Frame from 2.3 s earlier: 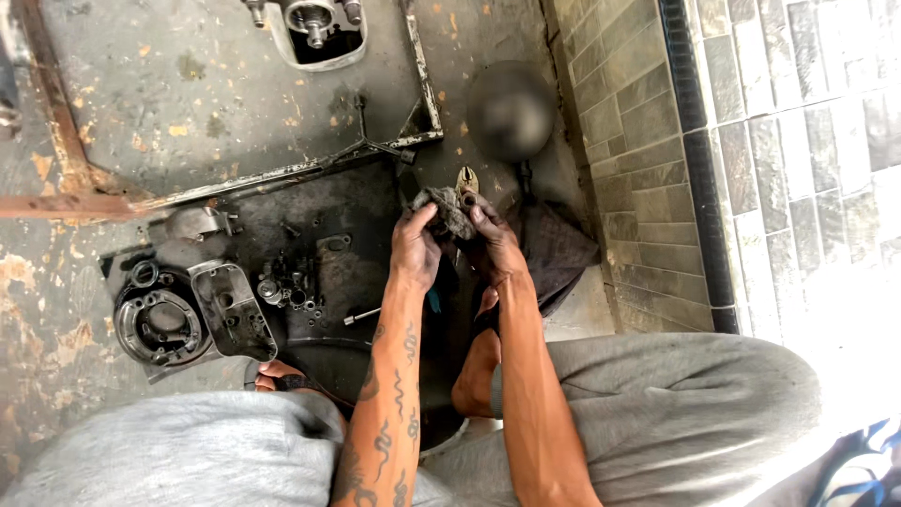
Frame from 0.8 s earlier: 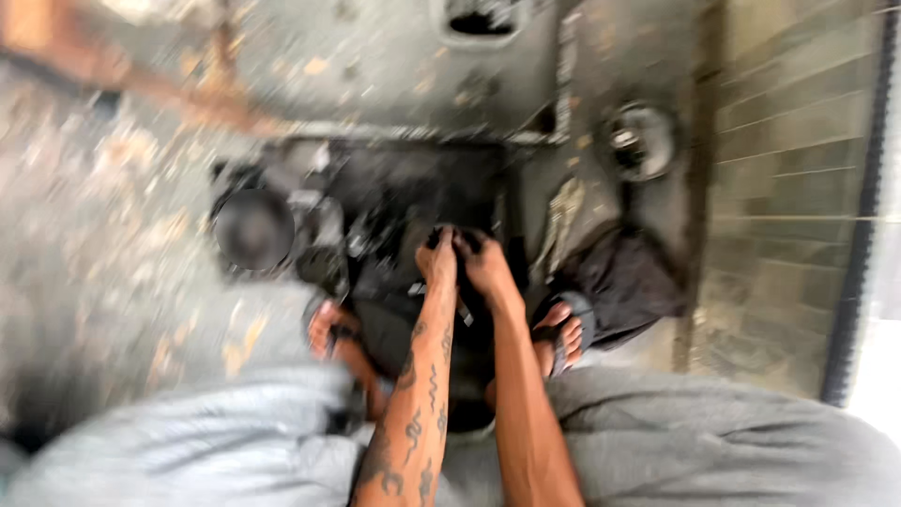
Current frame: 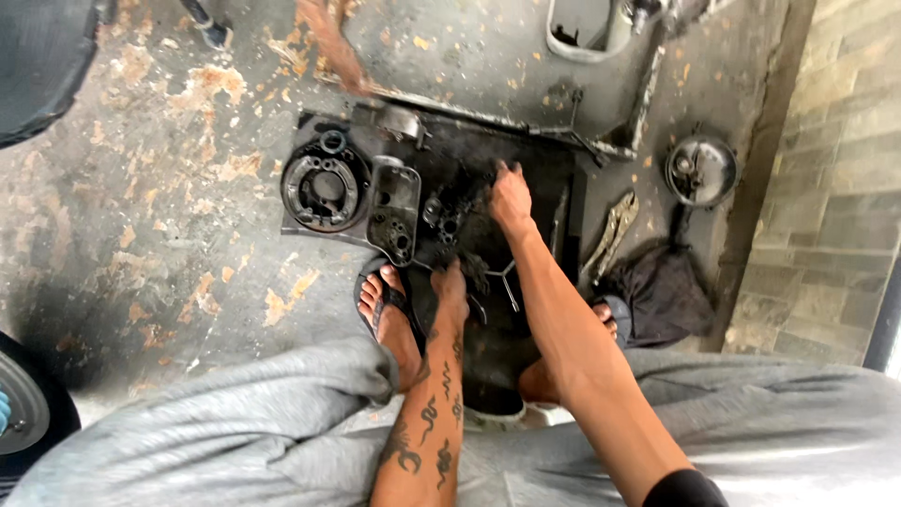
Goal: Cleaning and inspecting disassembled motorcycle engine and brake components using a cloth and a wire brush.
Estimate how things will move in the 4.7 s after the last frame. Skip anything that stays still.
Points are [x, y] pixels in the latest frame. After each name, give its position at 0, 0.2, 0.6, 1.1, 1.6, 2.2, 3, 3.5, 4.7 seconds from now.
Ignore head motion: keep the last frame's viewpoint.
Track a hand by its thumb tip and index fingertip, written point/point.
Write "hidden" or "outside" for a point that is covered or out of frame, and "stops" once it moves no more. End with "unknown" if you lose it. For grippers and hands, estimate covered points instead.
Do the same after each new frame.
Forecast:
dirty grey rag: [473, 269] [480, 269] [464, 222] [566, 157] [542, 186] [555, 176] [527, 184] [534, 159] [550, 221]
small metal bushing: hidden hidden [516, 191] [569, 171] hidden hidden [524, 170] [546, 161] [476, 205]
left hand: [454, 256]/[440, 266] [465, 247]/[453, 259] [471, 203]/[446, 222] [554, 153]/[569, 139] [533, 178]/[533, 174] [542, 170]/[548, 166] [517, 160]/[521, 174] [540, 160]/[548, 150] [486, 201]/[486, 203]
right hand: [485, 185]/[497, 162] [489, 194]/[496, 171] [521, 192]/[515, 186] [573, 168]/[567, 163] [542, 186]/[539, 178] [559, 171]/[555, 161] [527, 174]/[528, 164] [552, 163]/[557, 146] [549, 190]/[547, 184]

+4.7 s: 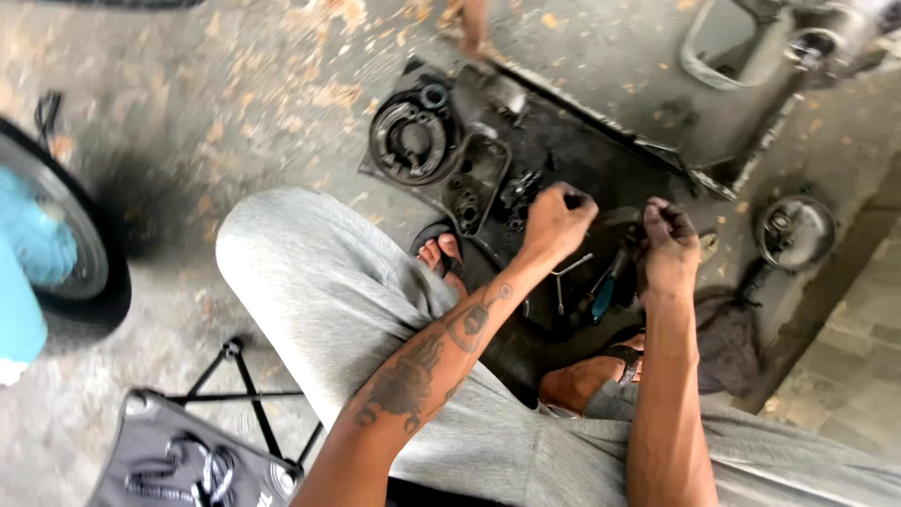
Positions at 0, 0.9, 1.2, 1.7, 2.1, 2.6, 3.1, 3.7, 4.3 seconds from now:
dirty grey rag: [641, 239] [581, 206] [611, 217] [660, 235] [638, 228] [651, 215] [653, 213] [643, 209] [637, 214]
small metal bushing: [574, 201] [556, 197] [585, 208] [639, 220] hidden hidden hidden hidden hidden
left hand: [588, 201]/[584, 202] [569, 197]/[567, 188] [600, 209]/[594, 204] [649, 227]/[647, 214] [651, 213]/[650, 200] [648, 206]/[644, 201] [649, 209]/[640, 201] [637, 202]/[630, 203] [636, 210]/[629, 210]
right hand: [652, 208]/[651, 202] [586, 196]/[576, 194] [621, 210]/[616, 199] [663, 223]/[658, 220] [645, 208]/[635, 207] [655, 206]/[643, 204] [663, 212]/[651, 206] [662, 204]/[652, 196] [645, 204]/[634, 209]

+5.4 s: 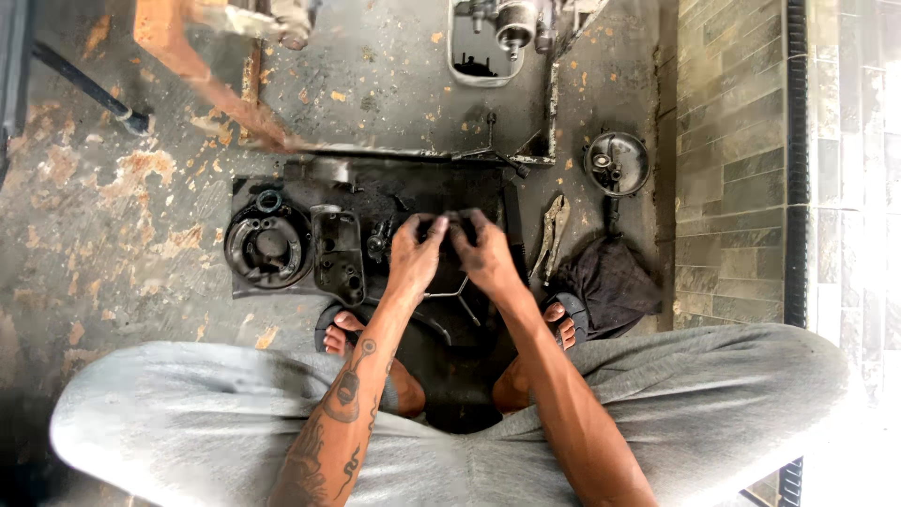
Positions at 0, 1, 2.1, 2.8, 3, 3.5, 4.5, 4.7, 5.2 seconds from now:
small metal bushing: hidden hidden [446, 208] [436, 226] [440, 225] [443, 222] [435, 212] [431, 208] [440, 214]
left hand: [443, 217]/[441, 219] [443, 219]/[445, 223] [437, 210]/[437, 207] [437, 220]/[436, 226] [443, 219]/[442, 228] [444, 219]/[444, 226] [424, 204]/[433, 206] [432, 205]/[436, 208] [433, 200]/[441, 214]
right hand: [452, 229]/[447, 226] [455, 228]/[458, 223] [468, 210]/[461, 213] [444, 232]/[441, 219] [449, 227]/[445, 220] [447, 223]/[445, 215] [462, 207]/[457, 204] [455, 207]/[446, 205] [460, 211]/[451, 213]

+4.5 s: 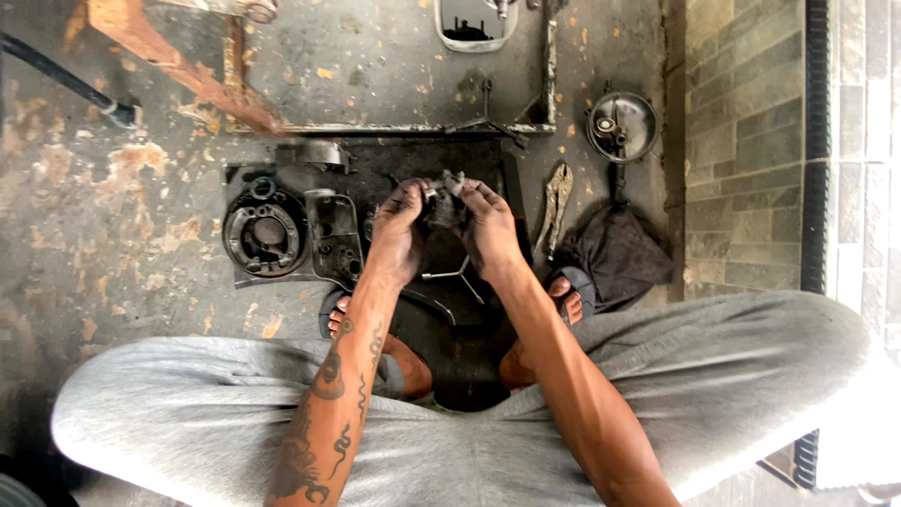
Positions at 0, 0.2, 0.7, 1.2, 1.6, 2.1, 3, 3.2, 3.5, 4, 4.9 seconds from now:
dirty grey rag: [445, 201] [437, 201] [453, 201] [467, 220] [495, 226] [496, 218] [404, 253] [409, 235] [414, 237] [395, 263] [395, 263]
small metal bushing: [428, 192] [423, 188] [433, 194] [458, 207] hidden hidden hidden hidden hidden hidden hidden
left hand: [416, 184]/[426, 185] [424, 185]/[429, 187] [425, 179]/[435, 193] [455, 200]/[456, 209] [506, 220]/[502, 229] [486, 238]/[495, 216] [373, 234]/[378, 229] [279, 251]/[274, 254] [288, 284]/[292, 282] [285, 297]/[289, 292] [271, 270]/[279, 286]
right hand: [456, 185]/[451, 182] [449, 185]/[440, 183] [455, 189]/[446, 192] [472, 210]/[468, 202] [613, 164]/[619, 165] [652, 167]/[656, 167] [399, 214]/[399, 227] [415, 236]/[415, 241] [415, 256]/[421, 250] [297, 278]/[295, 252] [290, 268]/[278, 264]

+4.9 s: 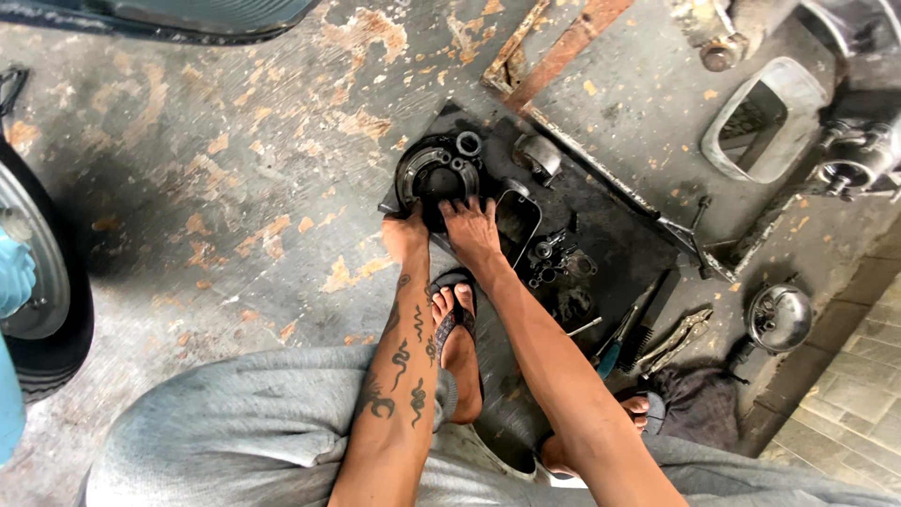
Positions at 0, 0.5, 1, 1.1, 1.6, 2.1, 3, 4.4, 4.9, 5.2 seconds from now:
small metal bushing: hidden hidden hidden hidden [711, 216] [686, 277] [672, 280] [543, 237] [524, 233] [526, 227]
dark round metal brake part: [439, 180] [439, 180] [447, 176] [456, 172] [682, 245] [657, 308] [641, 303] hidden hidden hidden
left hand: [421, 202]/[411, 217] [426, 210]/[428, 226] [445, 183]/[434, 182] [452, 162]/[442, 163] [717, 232]/[686, 205] [682, 282]/[680, 265] [665, 283]/[672, 270] [565, 243]/[539, 230] [537, 233]/[525, 228] [543, 227]/[527, 224]
right hand: [455, 220]/[443, 207] [437, 205]/[438, 198] [455, 171]/[461, 173] [464, 156]/[467, 162] [720, 235]/[712, 232] [693, 297]/[683, 290] [677, 286]/[664, 277] [624, 289]/[634, 289] [541, 283]/[562, 248] [546, 283]/[555, 249]

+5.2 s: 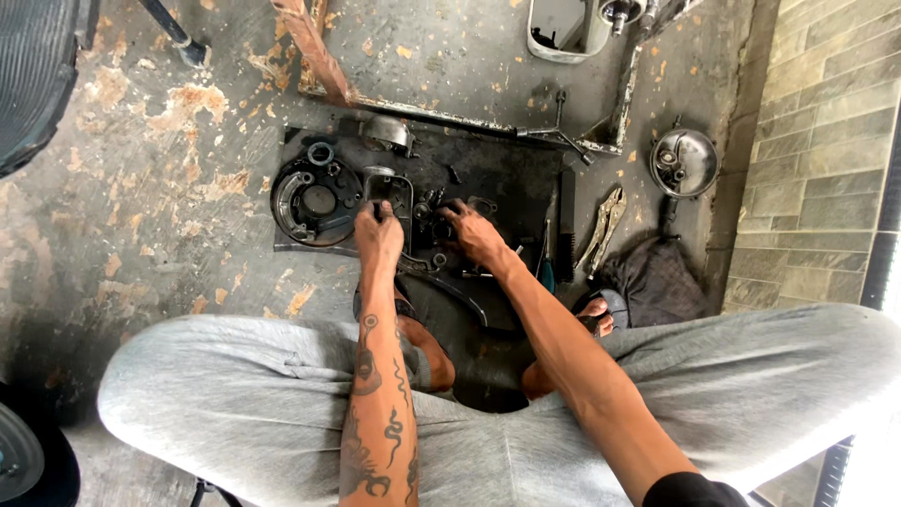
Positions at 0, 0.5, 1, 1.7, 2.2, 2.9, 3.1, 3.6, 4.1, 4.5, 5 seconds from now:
small metal bushing: [377, 210] [386, 196] [400, 200] [428, 193] [476, 200] [482, 201] [484, 201] [476, 210] [466, 210] hidden hidden
black carburetor: [438, 218] [491, 186] [530, 155] [528, 161] [528, 161] [528, 161] [528, 161] [528, 161] [528, 161] hidden hidden
left hand: [386, 203]/[381, 206] [390, 184]/[385, 185] [404, 195]/[410, 197] [434, 186]/[436, 182] [471, 196]/[476, 191] unknown
right hand: [446, 247]/[437, 214] [476, 213]/[490, 189] [508, 165]/[532, 158] [508, 188]/[505, 180] [491, 206]/[490, 195] [501, 208]/[503, 190] [501, 201]/[492, 204] [487, 214]/[486, 210] [496, 212]/[494, 209] [457, 156]/[456, 155] unknown

